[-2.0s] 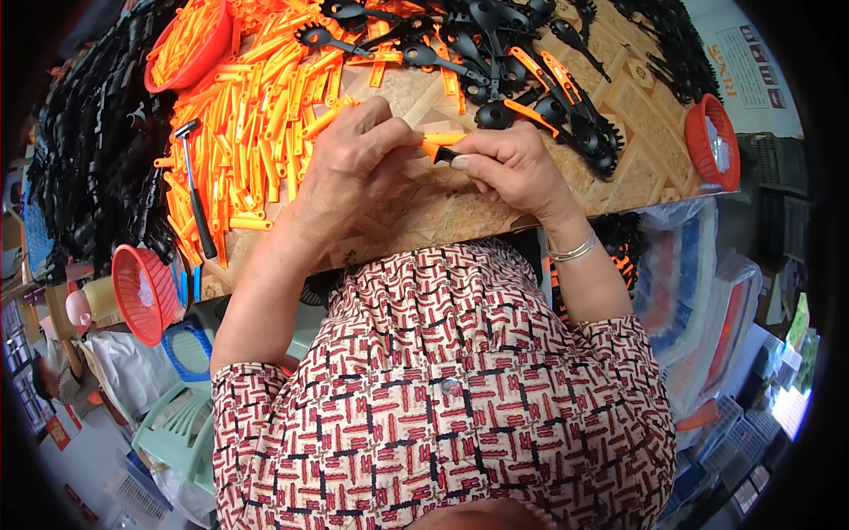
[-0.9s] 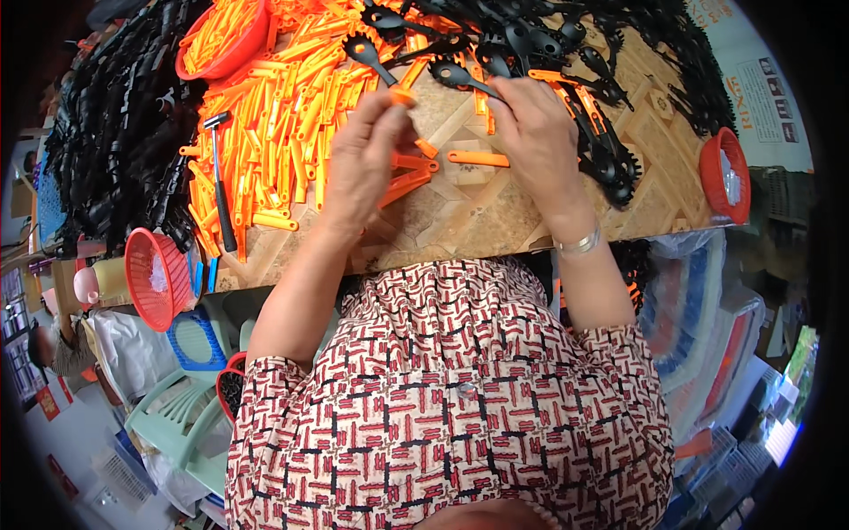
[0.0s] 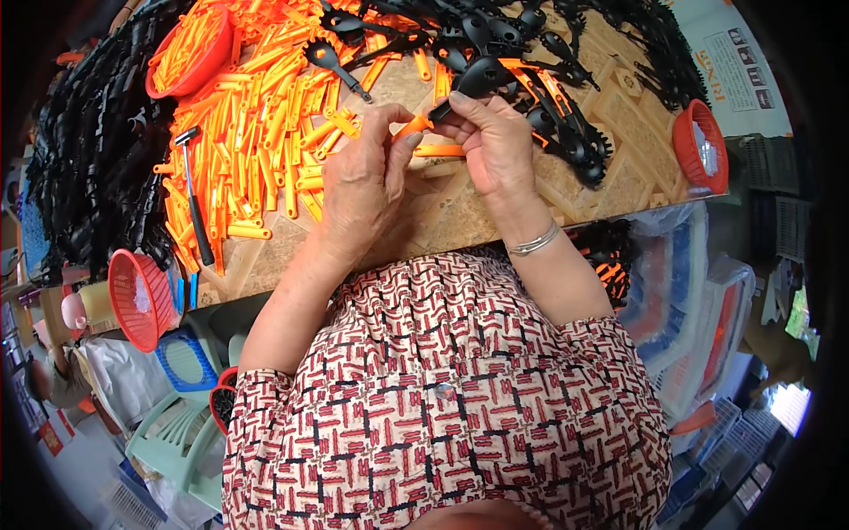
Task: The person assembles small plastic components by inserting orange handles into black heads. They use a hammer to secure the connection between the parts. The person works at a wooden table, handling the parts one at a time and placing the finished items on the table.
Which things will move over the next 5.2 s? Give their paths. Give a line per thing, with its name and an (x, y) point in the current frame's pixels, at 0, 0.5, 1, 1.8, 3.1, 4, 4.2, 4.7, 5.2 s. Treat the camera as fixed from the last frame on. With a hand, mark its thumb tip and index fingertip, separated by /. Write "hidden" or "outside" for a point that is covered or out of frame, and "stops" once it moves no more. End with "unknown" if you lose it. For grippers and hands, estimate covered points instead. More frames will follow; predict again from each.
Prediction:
black plastic spoon head: (474, 82) (467, 87) (463, 89) (460, 91) (460, 93) (607, 97) (599, 103) stops
orange plastic handle: (411, 129) (405, 130) (403, 131) (402, 131) (401, 136) (561, 53) (555, 55) stops
black serrated spork head: (328, 60) (328, 60) (328, 60) (328, 60) (328, 60) (320, 57) (346, 40) hidden hidden
black plastic spoon head: (518, 133) (518, 133) (518, 133) (518, 133) (518, 133) (518, 133) (512, 145) (498, 171) (493, 158)
left hand: (412, 138)/(403, 118) (404, 137)/(396, 120) (400, 138)/(394, 124) (398, 137)/(392, 127) (396, 142)/(393, 133) (356, 72)/(332, 80) (356, 74)/(346, 81) (408, 95)/(415, 79) (399, 142)/(424, 112)
right hand: (455, 93)/(459, 95) (448, 98)/(446, 94) (442, 101)/(445, 97) (440, 103)/(443, 99) (434, 109)/(437, 103) (596, 94)/(587, 84) (520, 103)/(509, 83) (487, 161)/(486, 124) (473, 164)/(471, 147)

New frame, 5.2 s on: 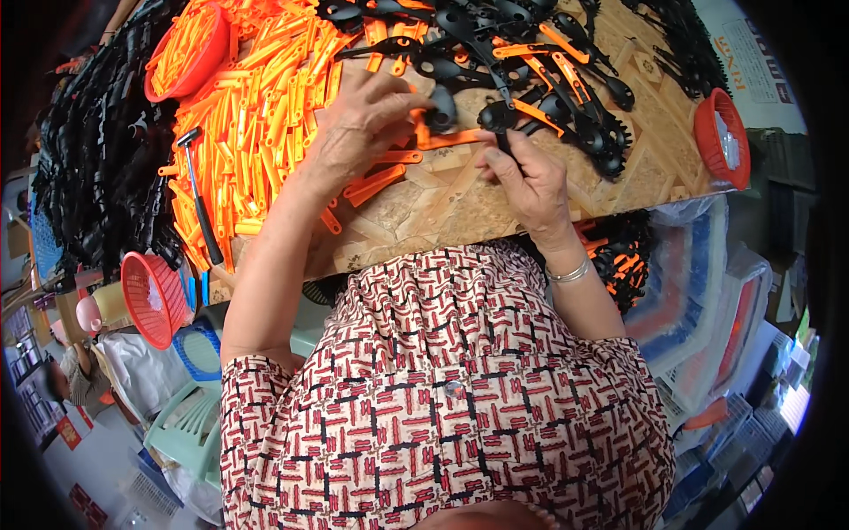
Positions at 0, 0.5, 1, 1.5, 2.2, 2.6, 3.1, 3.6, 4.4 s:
black plastic spoon head: (505, 147) (511, 100) (507, 140) (510, 150) (506, 146) (477, 141) (461, 134) (460, 175) (456, 186)
orange plastic handle: hidden hidden hidden hidden (396, 81) (398, 134) (385, 128) (385, 148) (387, 168)
black serrated spork head: (395, 46) (398, 50) (382, 135) stops
left hand: (405, 132)/(430, 100) (383, 79)/(391, 47) (343, 94)/(347, 70) (316, 74)/(321, 57) (384, 80)/(385, 69) (385, 128)/(421, 118) (385, 131)/(391, 130) (379, 161)/(389, 138) (377, 176)/(388, 154)
right hand: (484, 154)/(481, 135) (495, 101)/(500, 89) (495, 120)/(482, 118) (500, 124)/(483, 121) (491, 126)/(479, 124) (445, 121)/(452, 111) (435, 119)/(423, 121) (426, 164)/(417, 176) (421, 182)/(414, 191)

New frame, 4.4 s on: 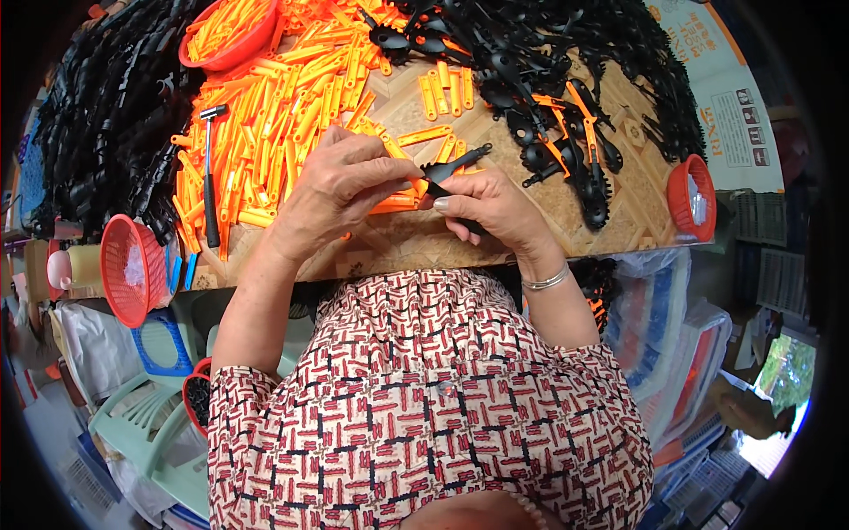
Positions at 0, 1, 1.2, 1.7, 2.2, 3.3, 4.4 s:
black plastic spoon head: (459, 212) (565, 170) (551, 173) hidden hidden (530, 194) (530, 194)
orange plastic handle: (414, 183) (535, 130) (504, 129) stops
black serrated spork head: (446, 168) (440, 174) (436, 170) (500, 204) (483, 197) (474, 197) (448, 198)
orange plastic handle: hidden hidden hidden hidden hidden (382, 140) (426, 192)
left hand: (400, 189)/(415, 171) (434, 158)/(428, 149) (422, 165)/(410, 162) (400, 146)/(402, 136) (309, 140)/(321, 120) (373, 140)/(369, 129) (409, 194)/(422, 181)
right hand: (434, 202)/(424, 210) (551, 177)/(561, 163) (553, 158)/(571, 140) (493, 173)/(478, 172) (472, 166)/(466, 164) (460, 178)/(452, 181) (437, 205)/(444, 225)

